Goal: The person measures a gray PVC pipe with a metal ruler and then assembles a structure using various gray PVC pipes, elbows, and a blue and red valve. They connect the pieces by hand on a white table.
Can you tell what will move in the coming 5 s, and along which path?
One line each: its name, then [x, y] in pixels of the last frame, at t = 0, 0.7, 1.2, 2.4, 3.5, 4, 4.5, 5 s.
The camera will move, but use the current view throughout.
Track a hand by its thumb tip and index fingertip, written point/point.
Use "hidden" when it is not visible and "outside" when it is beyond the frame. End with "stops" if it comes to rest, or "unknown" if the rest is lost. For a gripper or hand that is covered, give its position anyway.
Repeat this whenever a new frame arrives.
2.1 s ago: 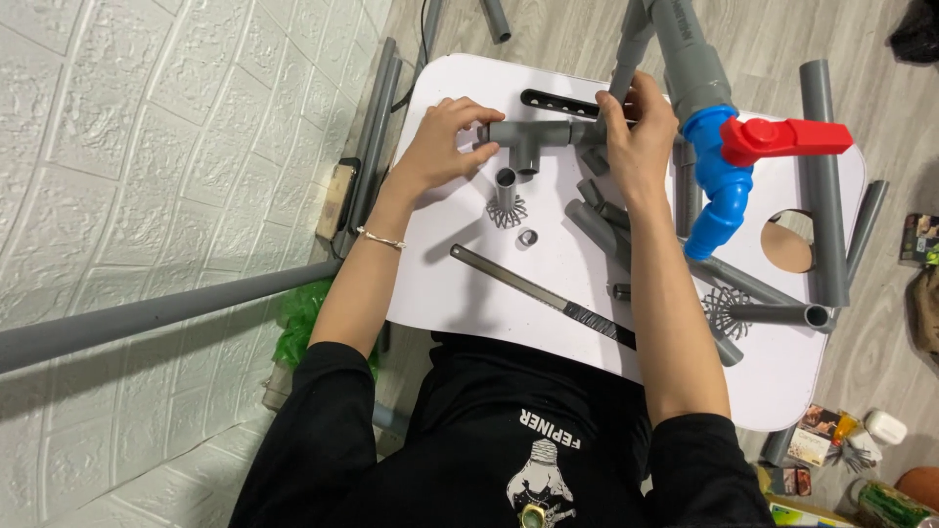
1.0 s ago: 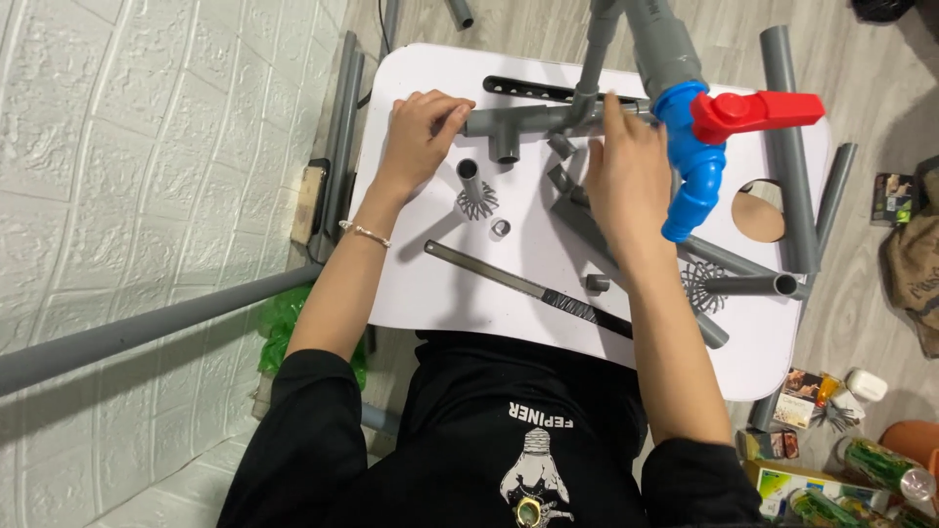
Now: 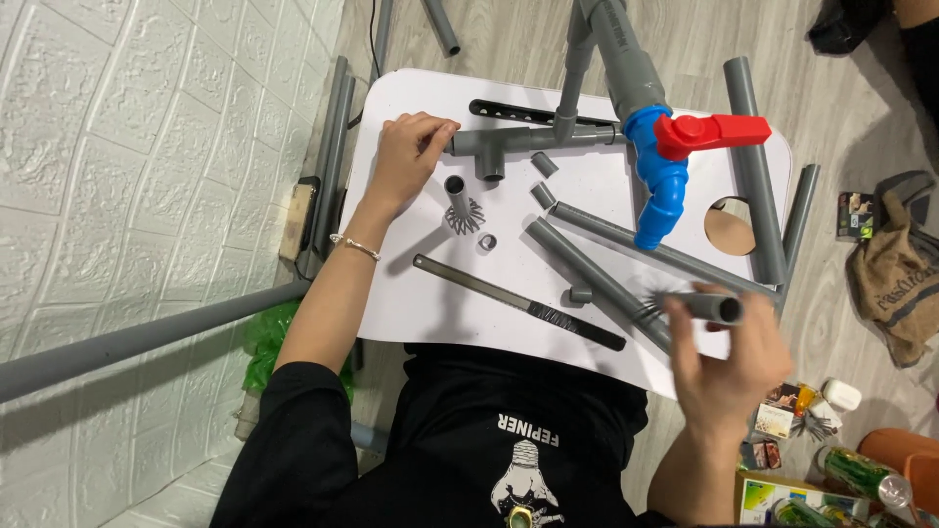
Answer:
short gray pipe with flared slotted end: [695, 305] [617, 296] [625, 292] [622, 277] [611, 271] [702, 296] [696, 294] [690, 296]
left hand: [454, 129]/[459, 133] [455, 129]/[459, 136] [454, 126]/[459, 135] [455, 129]/[458, 136] [454, 133]/[463, 134] [444, 148]/[458, 124] [449, 160]/[461, 129] [450, 163]/[462, 130]
right hand: [671, 293]/[695, 288] [609, 282]/[609, 275] [629, 285]/[616, 269] [617, 271]/[619, 246] [615, 278]/[617, 257] [725, 292]/[728, 270] [708, 288]/[725, 272] [708, 290]/[732, 274]

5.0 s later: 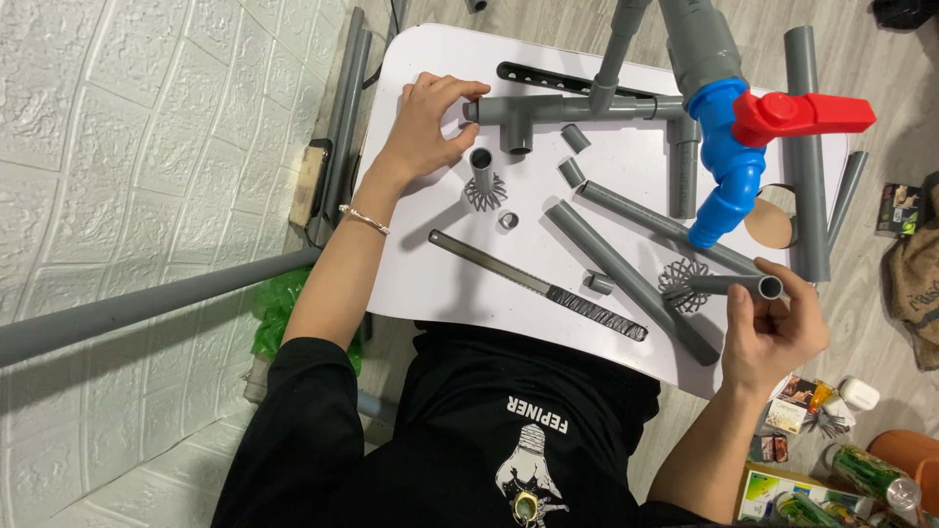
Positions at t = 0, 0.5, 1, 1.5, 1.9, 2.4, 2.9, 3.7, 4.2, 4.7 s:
long gray PVC pipe: [632, 280] [632, 280] [621, 269] [599, 275] [539, 250] [509, 252] [431, 263] [429, 156] [458, 65] [471, 73]
left hand: [471, 131]/[486, 95] [478, 130]/[488, 99] [478, 133]/[491, 101] [480, 133]/[484, 103] [479, 126]/[485, 103] [482, 124]/[483, 105] [478, 119]/[485, 102] [478, 108]/[482, 98] [485, 125]/[488, 95] [487, 121]/[488, 100]
right hand: [737, 280]/[764, 265] [805, 324]/[831, 317] [653, 328]/[671, 302] [644, 331]/[662, 302] [595, 304]/[611, 275] [590, 305]/[598, 274] [564, 244]/[584, 224] [518, 117]/[497, 39] [466, 34]/outside outside

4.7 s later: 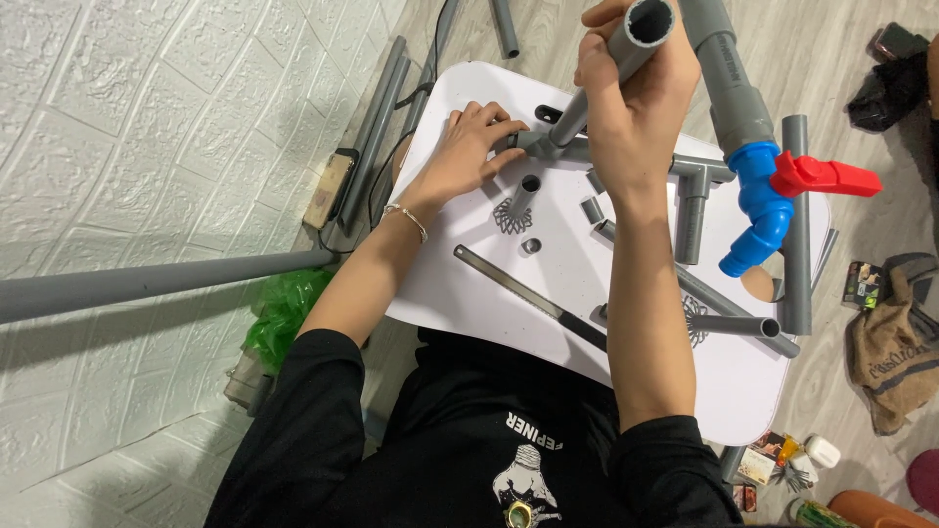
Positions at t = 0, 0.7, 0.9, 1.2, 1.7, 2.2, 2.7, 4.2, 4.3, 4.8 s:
long gray PVC pipe: [584, 103] [579, 96] [575, 104] [579, 104] [573, 104] [566, 113] [555, 106] [424, 192] [427, 188] [374, 149]
gray PVC tee fitting: [546, 147] [548, 144] [549, 145] [549, 144] [547, 145] [544, 147] [523, 147] [455, 86] stops
left hand: [523, 152]/[526, 134] [523, 151]/[524, 132] [525, 154]/[524, 133] [523, 154]/[526, 132] [522, 152]/[525, 132] [518, 157]/[524, 134] [521, 171]/[515, 119] [481, 103]/[463, 83] [484, 103]/[473, 89] [489, 90]/[469, 87]
right hand: [593, 50]/[591, 22] [597, 4]/[598, 20] [593, 1]/[597, 25] outside/[605, 19] outside/[606, 13] [600, 8]/[602, 31] [590, 2]/[583, 28] [397, 328]/[366, 282] [412, 322]/[390, 282] [480, 350]/[466, 322]

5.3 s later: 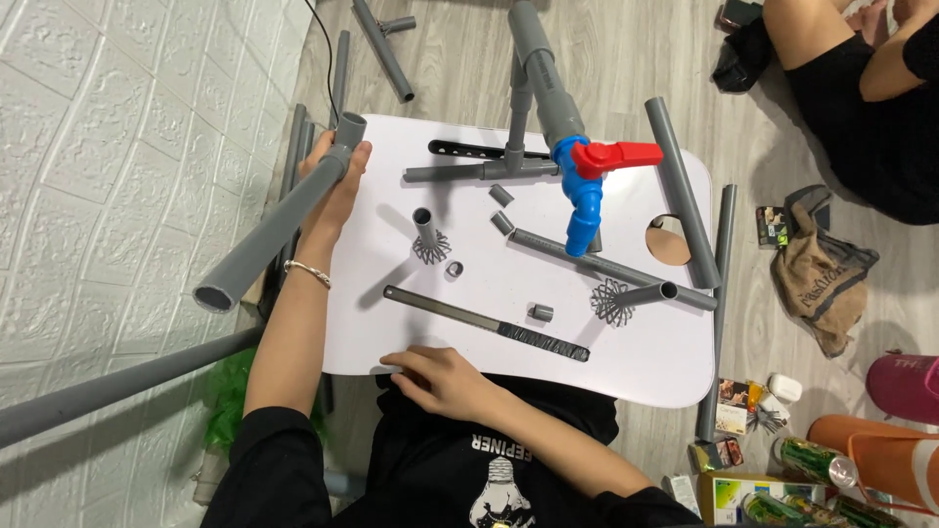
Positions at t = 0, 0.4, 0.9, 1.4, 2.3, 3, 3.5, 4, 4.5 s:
long gray PVC pipe: [279, 227] [284, 230] [275, 233] [287, 239] [304, 240] [306, 230] [294, 215] [311, 215] [312, 223]
left hand: [367, 140]/[355, 147] [367, 140]/[354, 149] [366, 139]/[353, 149] [370, 145]/[352, 150] [378, 145]/[357, 151] [377, 145]/[358, 155] [374, 153]/[367, 156] [379, 158]/[367, 156] [381, 160]/[367, 159]
right hand: [396, 372]/[382, 360] [399, 371]/[388, 368] [404, 372]/[383, 360] [399, 375]/[382, 359] [401, 375]/[386, 368] [401, 371]/[387, 366] [456, 369]/[445, 350] [547, 381]/[547, 352] [551, 382]/[551, 358]

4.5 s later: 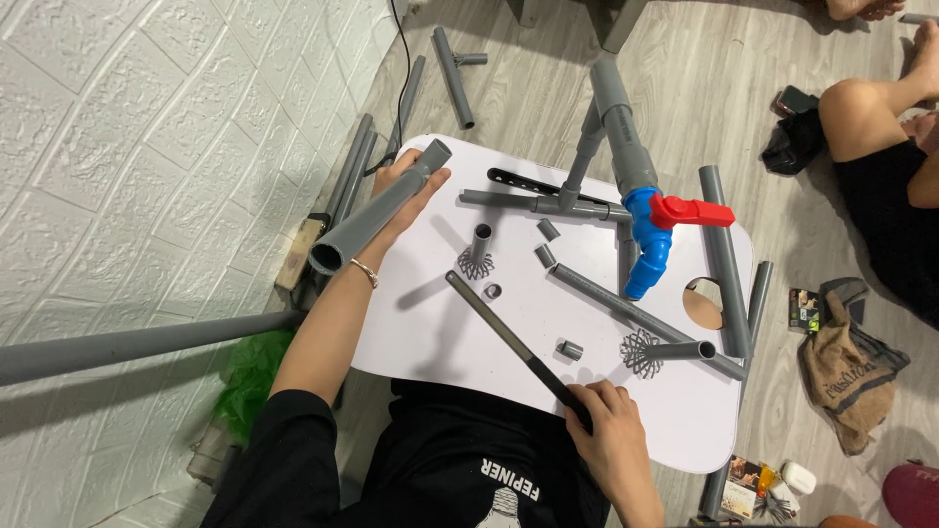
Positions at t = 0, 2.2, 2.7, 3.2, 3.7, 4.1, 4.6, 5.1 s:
long gray PVC pipe: [371, 219] [441, 244] [444, 245] [460, 252] [475, 263] [479, 278] [446, 273] [476, 314]
gray PVC tee fitting: [428, 161] [437, 167] [434, 162] [443, 161] [437, 167] [436, 165] [383, 149] [492, 279]
metal ruler blade with black taped handle: [518, 348] hidden hidden hidden [550, 418] [528, 388] [510, 369] hidden
left hand: [448, 174]/[434, 170] [459, 179]/[437, 172] [455, 174]/[434, 168] [464, 177]/[440, 165] [452, 185]/[436, 169] [449, 185]/[429, 164] [370, 157]/[372, 129] [491, 229]/[492, 205]

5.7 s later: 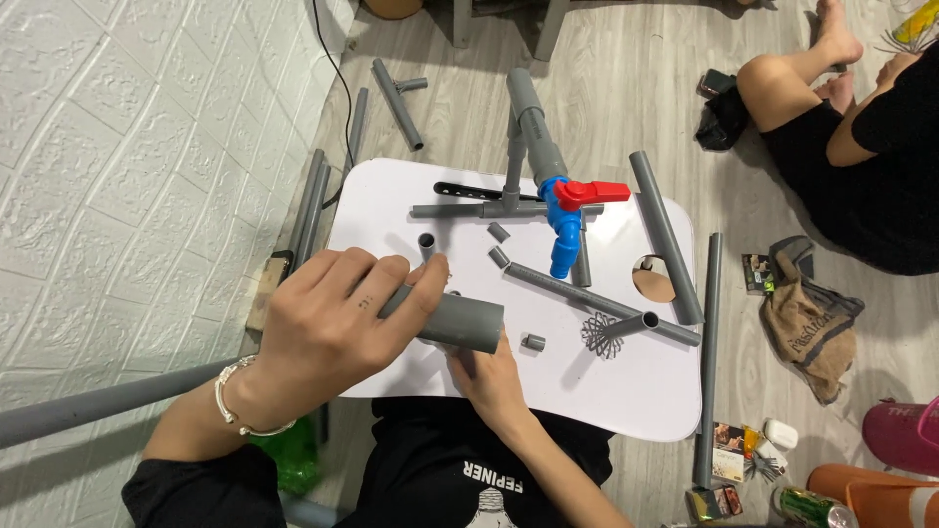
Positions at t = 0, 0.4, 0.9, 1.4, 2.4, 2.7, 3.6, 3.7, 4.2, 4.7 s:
long gray PVC pipe: [423, 323] [416, 324] [373, 312] [450, 340] [544, 355] [551, 342] [560, 360] [564, 359] [569, 373] [567, 388]
gray PVC tee fitting: [448, 318] [358, 274] [244, 243] [334, 282] [465, 344] [472, 345] [475, 350] [478, 352] [486, 354] [487, 355]
metal ruler blade with black taped handle: hidden hidden hidden [563, 387] [628, 354] [621, 324] [633, 356] [631, 354] hidden hidden
left hand: [416, 269]/[438, 256] [363, 232]/[342, 213] [275, 248]/[244, 228] [355, 311]/[319, 252] [490, 370]/[467, 337] [497, 368]/[481, 348] [498, 380]/[481, 360] [497, 380]/[486, 359] [500, 384]/[485, 341] [501, 388]/[488, 342]
right hand: [452, 354]/[454, 328] [459, 363]/[458, 333] [472, 358]/[472, 346] [555, 400]/[561, 383] [635, 368]/[648, 362] [637, 334]/[652, 326] [660, 408]/[646, 385] [659, 411]/[646, 379] [659, 417]/[660, 400] [650, 428]/[637, 408]

